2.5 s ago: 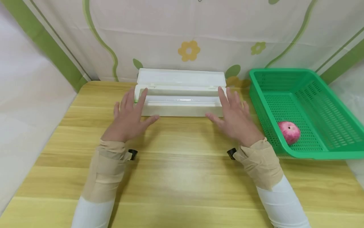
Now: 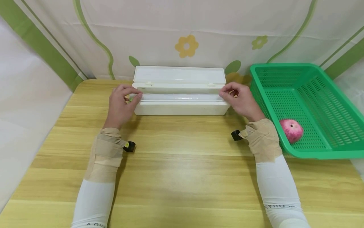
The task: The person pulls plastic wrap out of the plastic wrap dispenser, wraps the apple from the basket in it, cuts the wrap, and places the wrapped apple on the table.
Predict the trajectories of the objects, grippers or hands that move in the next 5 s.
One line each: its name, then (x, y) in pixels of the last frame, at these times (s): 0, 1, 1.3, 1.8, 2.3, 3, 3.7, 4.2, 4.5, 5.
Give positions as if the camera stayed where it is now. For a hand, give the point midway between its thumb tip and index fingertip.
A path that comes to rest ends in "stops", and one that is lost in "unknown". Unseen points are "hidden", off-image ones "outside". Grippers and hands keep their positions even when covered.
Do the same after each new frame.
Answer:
left hand: (139, 93) (139, 91) (138, 90) (137, 90) (136, 88) (135, 86) (134, 84) (133, 82) stops
right hand: (221, 92) (222, 86) (223, 86) (223, 84) (224, 84) (225, 81) (225, 79) (227, 78) (228, 77) (229, 75)

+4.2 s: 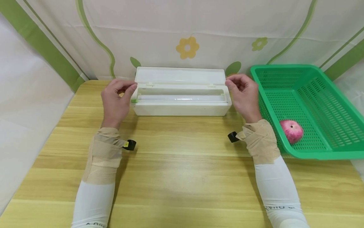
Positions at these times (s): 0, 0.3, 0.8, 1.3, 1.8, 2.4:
left hand: (135, 83) (134, 83) (133, 81) (132, 80) (131, 79) (129, 78)
right hand: (227, 79) (229, 78) (230, 77) (230, 75) (231, 74) (232, 72)

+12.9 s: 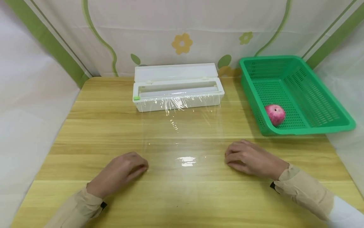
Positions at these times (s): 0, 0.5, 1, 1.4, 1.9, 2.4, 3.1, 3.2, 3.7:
left hand: (145, 171) (146, 172) (146, 171) (146, 171) (147, 169) (145, 169) (143, 156) (143, 148) (137, 103)
right hand: (229, 166) (229, 165) (230, 166) (237, 167) (233, 163) (232, 162) (232, 148) (228, 139) (220, 100)

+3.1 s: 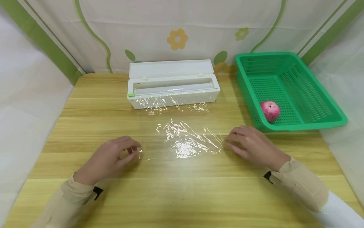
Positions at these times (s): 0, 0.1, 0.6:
left hand: (138, 154) (138, 146) (131, 100)
right hand: (228, 145) (224, 136) (216, 97)

